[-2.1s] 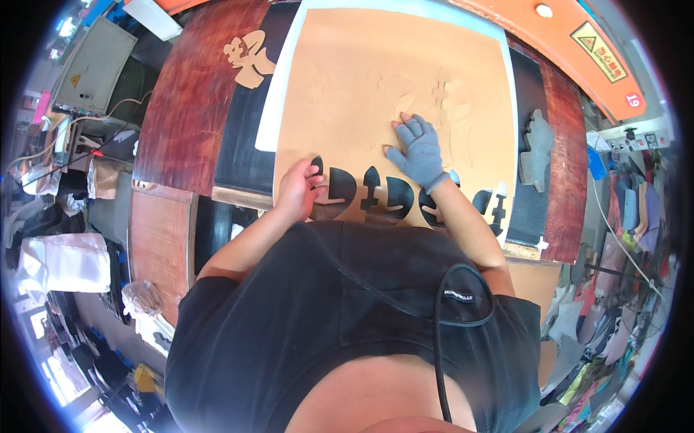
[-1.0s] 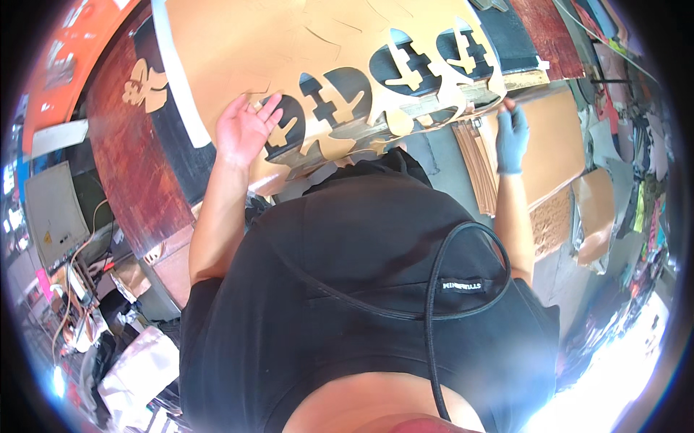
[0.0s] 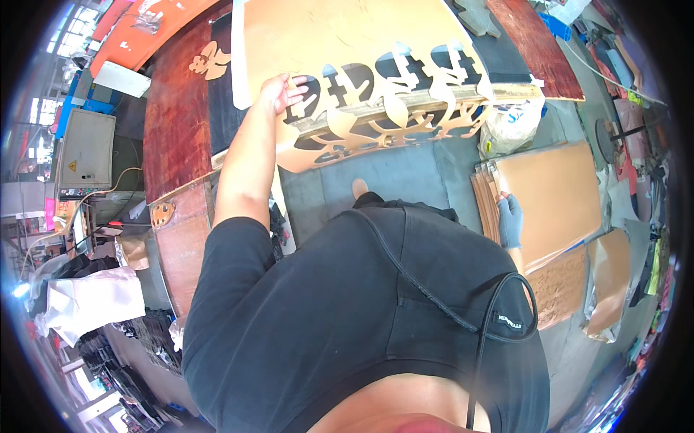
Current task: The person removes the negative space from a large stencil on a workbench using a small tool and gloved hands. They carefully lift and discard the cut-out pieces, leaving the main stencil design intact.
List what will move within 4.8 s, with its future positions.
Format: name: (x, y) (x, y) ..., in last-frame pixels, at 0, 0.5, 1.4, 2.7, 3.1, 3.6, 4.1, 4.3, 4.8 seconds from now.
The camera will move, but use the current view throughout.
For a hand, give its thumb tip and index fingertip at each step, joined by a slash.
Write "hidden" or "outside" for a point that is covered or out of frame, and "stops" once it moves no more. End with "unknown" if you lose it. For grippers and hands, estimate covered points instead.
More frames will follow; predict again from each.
gray shaped cutting die: (476, 16) (476, 16) (476, 16) (476, 16) (476, 16) (474, 9) (477, 9) (486, 5) (408, 0)
left hand: (284, 74)/(296, 75) (279, 72)/(291, 74) (280, 73)/(294, 75) (289, 82)/(301, 85) (297, 61)/(292, 53) (341, 67)/(334, 49) (343, 64)/(336, 46) stops
right hand: (501, 196)/(499, 196) (486, 196)/(485, 195) (477, 205)/(476, 207) (384, 59)/(393, 38) (368, 50)/(377, 33) (463, 30)/(488, 23) (471, 29)/(489, 19) (482, 14)/(489, 14) (406, 29)/(425, 9)

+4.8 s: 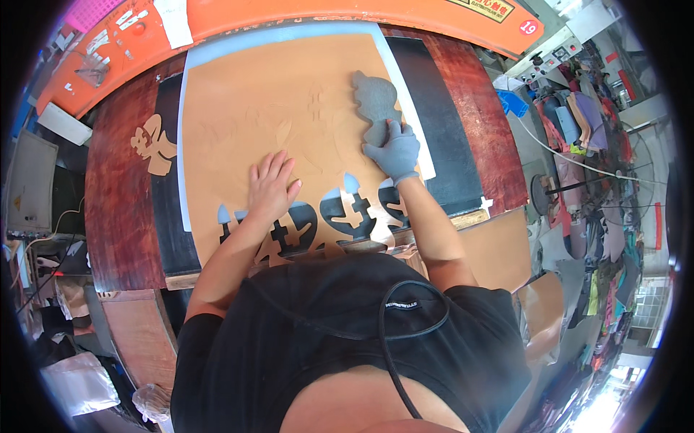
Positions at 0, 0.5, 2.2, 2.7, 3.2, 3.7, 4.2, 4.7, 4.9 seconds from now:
large tan sheet with cut-out holes: (295, 135) (295, 135) (295, 135) (295, 135) (295, 135) (295, 135) (300, 140) (304, 149) (304, 155)
gray shaped cutting die: (376, 108) (379, 120) (379, 120) (379, 120) (368, 115) stops
red wooden sliding press table with cutting mats: (301, 146) (301, 146) (301, 146) (301, 146) (301, 146) (301, 146) (316, 148) stops
left hand: (296, 183)/(290, 161) (292, 184)/(288, 161) (332, 177)/(331, 151) (344, 199)/(351, 178) (351, 197)/(356, 176) (348, 201)/(354, 178) (278, 262)/(279, 250) (281, 260)/(284, 243) (287, 261)/(286, 245)
right hand: (366, 148)/(391, 121) (402, 170)/(417, 151) (433, 212)/(445, 205) (401, 173)/(420, 152) (370, 161)/(390, 131) (430, 192)/(438, 185) (429, 212)/(432, 214) (430, 206)/(432, 210) (427, 204)/(428, 206)

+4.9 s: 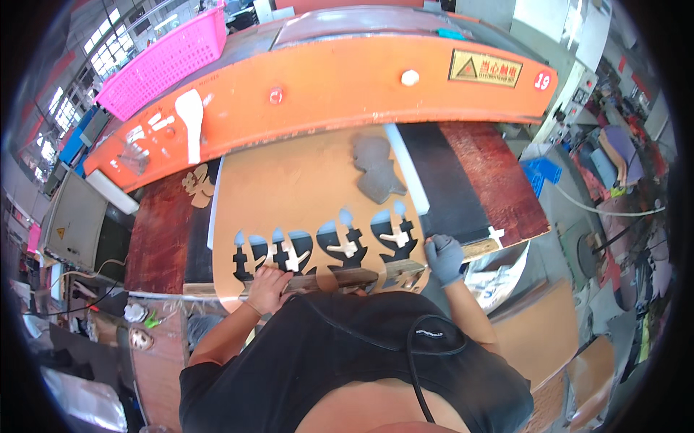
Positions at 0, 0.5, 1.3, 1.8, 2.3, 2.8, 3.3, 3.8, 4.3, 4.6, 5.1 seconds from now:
large tan sheet with cut-out holes: (312, 200) (317, 231) (316, 250) (321, 276) (326, 328) (326, 349) stops
gray shaped cutting die: (376, 169) (376, 169) (376, 169) (376, 169) (394, 238) (413, 278) (493, 308) (492, 334) stops
red wooden sliding press table with cutting mats: (331, 206) (330, 225) (324, 231) (334, 260) (344, 297) (323, 322) stops
tan Chinese character cut-out: hidden hidden hidden hidden hidden hidden hidden hidden (265, 376) (265, 376) (256, 345)
left hand: (292, 295)/(291, 276) (304, 286)/(294, 271) (301, 278)/(293, 261) (310, 338)/(302, 319) (324, 410)/(315, 399) (351, 397)/(350, 379) (350, 394)/(350, 378) (339, 418)/(337, 401) (273, 395)/(277, 395) (273, 399)/(278, 396) (263, 398)/(254, 393)
right hand: (428, 242)/(431, 245) (458, 154)/(449, 162) (425, 234)/(430, 236) (437, 293)/(441, 294) (388, 330)/(411, 297) (411, 353)/(426, 326) (479, 347)/(500, 325) (383, 385)/(392, 366) (320, 403)/(311, 385) (281, 397)/(268, 381) (259, 334)/(256, 332)

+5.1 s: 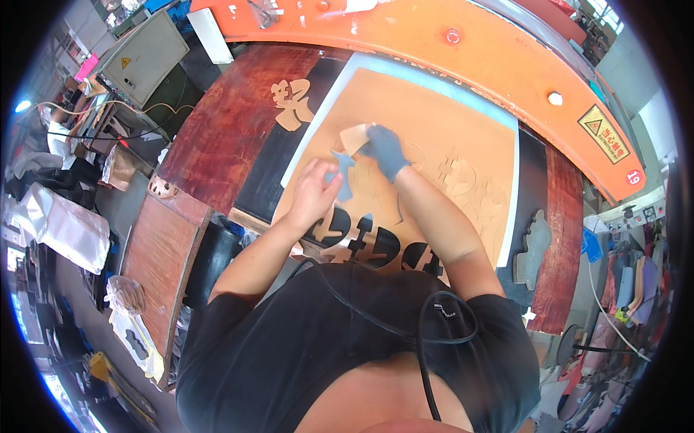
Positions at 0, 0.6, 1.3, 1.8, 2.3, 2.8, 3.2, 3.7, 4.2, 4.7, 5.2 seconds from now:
tan Chinese character cut-out: (354, 141) (371, 120) (348, 158) (343, 166) (342, 166) (351, 143) (349, 152) (354, 157) (348, 159) (345, 150) (355, 163)
left hand: (337, 180)/(331, 172) (343, 160)/(341, 150) (343, 159)/(348, 163) (344, 157)/(347, 157) (357, 159)/(354, 163) (354, 168)/(353, 167) (355, 160)/(354, 157) (354, 157)/(353, 153) (350, 166)/(348, 164) (353, 157)/(353, 162) (352, 170)/(349, 170)
right hand: (373, 125)/(365, 128) (391, 113)/(381, 113) (379, 155)/(381, 143) (377, 158)/(373, 143) (376, 158)/(370, 144) (374, 154)/(370, 144) (358, 131)/(364, 138) (380, 147)/(373, 146) (377, 156)/(375, 142) (365, 159)/(370, 147) (359, 161)/(360, 154)

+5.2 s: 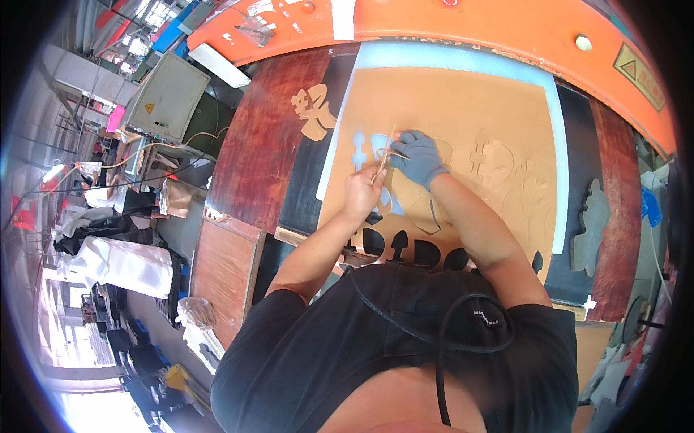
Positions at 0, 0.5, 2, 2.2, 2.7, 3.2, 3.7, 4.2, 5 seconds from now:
large tan sheet with cut-out holes: (439, 168) (439, 168) (439, 168) (439, 168) (439, 168) (439, 168) (439, 168) (439, 168) (456, 169)
tan Chinese character cut-out: (383, 165) (375, 163) (315, 111) (317, 104) (316, 112) stops
tan Chinese character cut-out: (423, 186) (423, 186) (423, 186) (423, 186) (423, 186) (437, 183) (461, 155) (442, 180) (432, 170)
left hand: (383, 170)/(381, 171) (376, 174)/(378, 172) (308, 109)/(304, 110) (329, 119)/(322, 111) (403, 172)/(407, 178) (406, 168)/(411, 174) (409, 177)/(412, 177) (421, 158)/(426, 169) (422, 163)/(434, 161)
right hand: (392, 158)/(392, 149) (392, 156)/(395, 149) (441, 189)/(443, 173) (445, 188)/(447, 174) (430, 219)/(439, 193) (416, 214)/(433, 185) (472, 145)/(468, 152) (433, 204)/(436, 199) (462, 150)/(459, 134)

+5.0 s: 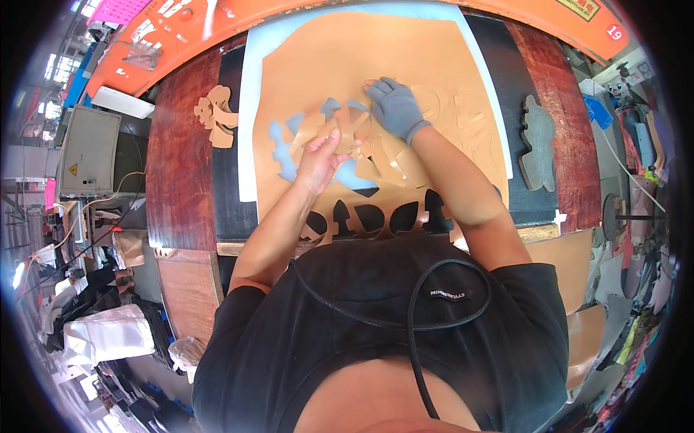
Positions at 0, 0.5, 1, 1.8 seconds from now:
tan Chinese character cut-out: (342, 135) (337, 139) (344, 150) (339, 141)
right hand: (375, 104)/(367, 90) (340, 118)/(347, 129) (344, 97)/(346, 104) (344, 124)/(356, 112)

